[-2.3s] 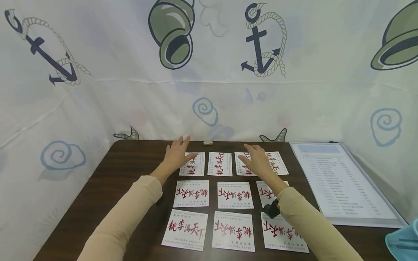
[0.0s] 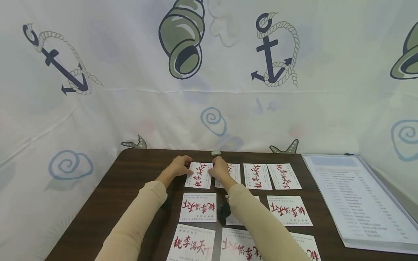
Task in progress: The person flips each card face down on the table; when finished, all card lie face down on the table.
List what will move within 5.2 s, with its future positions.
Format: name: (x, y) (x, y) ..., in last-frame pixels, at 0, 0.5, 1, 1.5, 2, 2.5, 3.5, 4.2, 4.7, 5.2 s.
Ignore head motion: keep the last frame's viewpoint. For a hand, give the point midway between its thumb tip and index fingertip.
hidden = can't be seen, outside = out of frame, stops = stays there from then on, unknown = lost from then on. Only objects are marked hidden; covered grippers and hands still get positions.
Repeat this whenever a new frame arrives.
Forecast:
white card with red calligraphy: (199, 175) (199, 175) (197, 170) (197, 155) (194, 155) (196, 158) (191, 174) stops
left hand: (187, 166) (186, 165) (183, 159) (183, 150) (184, 146) (180, 157) (176, 171) (177, 170) (208, 163) (216, 162)
right hand: (206, 166) (206, 164) (204, 161) (188, 164) (198, 157) (202, 159) (196, 177) (203, 167) (234, 162) (235, 165)

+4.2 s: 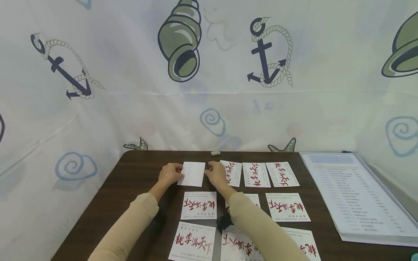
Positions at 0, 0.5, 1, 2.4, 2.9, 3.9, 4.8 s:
white card with red calligraphy: (230, 173) (230, 173) (229, 173) (228, 173) (228, 172) (221, 153) (223, 162)
left hand: (178, 170) (208, 163) (216, 162) (217, 165) (214, 159) (213, 147) (207, 162)
right hand: (203, 167) (233, 161) (234, 165) (235, 162) (233, 161) (216, 161) (229, 162)

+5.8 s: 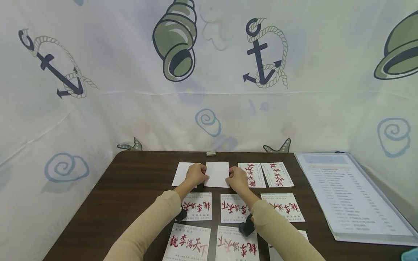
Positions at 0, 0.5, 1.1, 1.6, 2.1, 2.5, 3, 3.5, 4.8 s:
white card with red calligraphy: (252, 175) (252, 175) (252, 175) (252, 175) (252, 175) (252, 175) (252, 173) (249, 170) (240, 155)
left hand: (203, 173) (201, 176) (221, 167) (234, 166) (236, 167) (236, 168) (236, 168) (234, 160) (229, 146)
right hand: (223, 175) (222, 175) (250, 162) (254, 166) (254, 166) (255, 166) (256, 161) (255, 158) (244, 157)

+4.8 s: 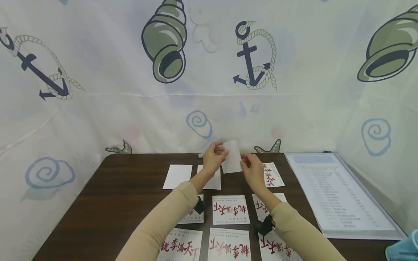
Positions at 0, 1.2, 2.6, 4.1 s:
white card with red calligraphy: (231, 157) (239, 176) stops
left hand: (221, 148) (224, 180) (227, 172) (251, 171)
right hand: (235, 158) (244, 177) (254, 167) (267, 165)

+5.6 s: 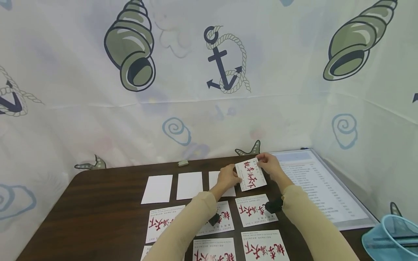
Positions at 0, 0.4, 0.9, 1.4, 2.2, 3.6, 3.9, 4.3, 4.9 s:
white card with red calligraphy: (251, 174) (248, 172) (235, 167) (231, 159) (232, 155) (248, 177) stops
left hand: (232, 171) (229, 164) (218, 158) (217, 154) (213, 157) (232, 184) (233, 186) (233, 186) (233, 181)
right hand: (252, 161) (250, 160) (236, 163) (224, 169) (239, 159) (253, 176) stops

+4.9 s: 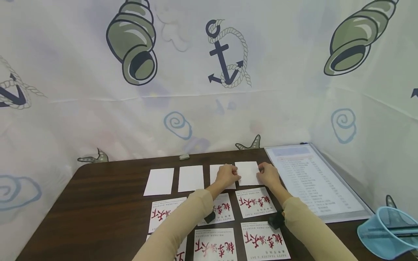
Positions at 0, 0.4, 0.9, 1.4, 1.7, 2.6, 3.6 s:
white card with red calligraphy: (168, 214) (168, 214) (168, 214) (168, 214) (169, 214) (169, 212) (180, 181)
left hand: (233, 174) (212, 169) (156, 198) (151, 208) (151, 209) (152, 201) (161, 178)
right hand: (253, 170) (230, 163) (185, 191) (177, 202) (177, 203) (180, 199) (170, 191)

